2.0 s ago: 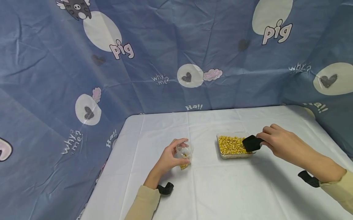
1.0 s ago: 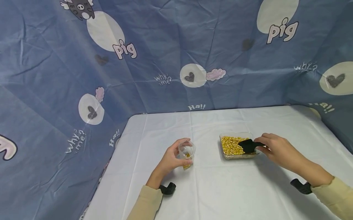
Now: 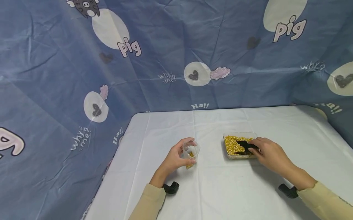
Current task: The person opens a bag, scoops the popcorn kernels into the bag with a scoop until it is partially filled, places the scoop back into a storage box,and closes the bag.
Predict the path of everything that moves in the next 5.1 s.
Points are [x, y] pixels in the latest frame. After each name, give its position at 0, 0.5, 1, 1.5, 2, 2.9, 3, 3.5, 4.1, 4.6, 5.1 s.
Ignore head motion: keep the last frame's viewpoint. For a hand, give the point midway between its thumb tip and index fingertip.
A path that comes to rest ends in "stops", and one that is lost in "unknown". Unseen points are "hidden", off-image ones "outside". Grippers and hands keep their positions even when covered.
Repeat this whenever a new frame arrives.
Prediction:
black scoop: [248, 147] [247, 146] [252, 145] [254, 146] [255, 146] [255, 146] [255, 146] [255, 144] [250, 139] [243, 135] [235, 132]
right hand: [244, 147] [244, 147] [251, 148] [255, 148] [256, 148] [259, 147] [259, 147] [259, 146] [254, 141] [248, 137] [240, 134]

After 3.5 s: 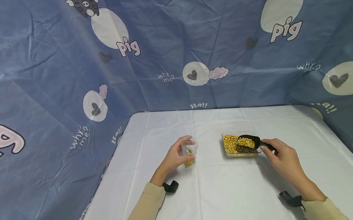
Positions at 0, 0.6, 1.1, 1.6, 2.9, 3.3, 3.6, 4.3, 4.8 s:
black scoop: [253, 142] [248, 138] [242, 134] [234, 131] [208, 137] [205, 139] [203, 141] [200, 143] [199, 143]
right hand: [257, 145] [252, 140] [246, 135] [238, 133] [212, 137] [209, 139] [206, 141] [203, 143] [201, 143]

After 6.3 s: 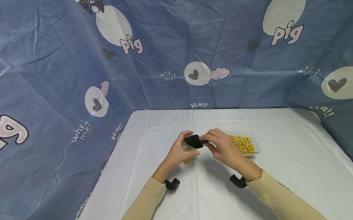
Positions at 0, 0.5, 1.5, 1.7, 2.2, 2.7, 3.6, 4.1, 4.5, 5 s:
black scoop: [196, 142] [196, 142] [197, 143] [199, 142] [210, 139] [223, 137] [243, 140] [249, 139] [249, 139] [243, 142]
right hand: [199, 142] [199, 144] [201, 144] [203, 143] [215, 139] [227, 139] [246, 143] [254, 144] [254, 144] [246, 146]

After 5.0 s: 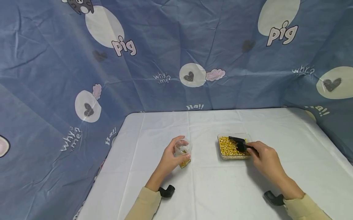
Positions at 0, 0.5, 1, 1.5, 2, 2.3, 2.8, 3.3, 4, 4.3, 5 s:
black scoop: [240, 144] [239, 146] [238, 146] [241, 144] [243, 143] [243, 143] [243, 141] [240, 139] [231, 137] [225, 137] [216, 137]
right hand: [243, 148] [239, 147] [239, 146] [245, 146] [248, 145] [249, 146] [250, 145] [247, 143] [239, 140] [233, 140] [224, 140]

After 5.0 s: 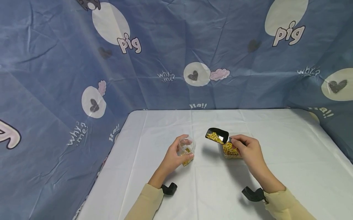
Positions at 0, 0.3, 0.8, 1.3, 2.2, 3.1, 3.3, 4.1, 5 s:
black scoop: [219, 136] [217, 137] [212, 139] [205, 142] [199, 146] [197, 146] [196, 147] [194, 146] [191, 144]
left hand: [187, 145] [188, 144] [188, 145] [189, 145] [191, 148] [191, 148] [192, 149] [190, 146] [185, 142]
right hand: [227, 139] [225, 140] [219, 141] [212, 143] [204, 145] [201, 144] [199, 145] [197, 144] [195, 145]

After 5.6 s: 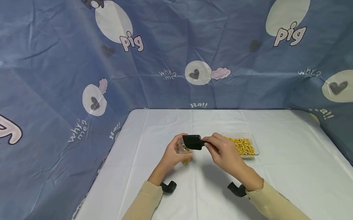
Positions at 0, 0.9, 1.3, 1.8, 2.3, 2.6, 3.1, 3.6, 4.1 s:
black scoop: [195, 142] [215, 138] [225, 139] [235, 143] [242, 145] [244, 145] [251, 143] [252, 141] [248, 147]
right hand: [199, 143] [220, 140] [230, 141] [239, 144] [246, 145] [248, 146] [255, 144] [258, 144] [250, 148]

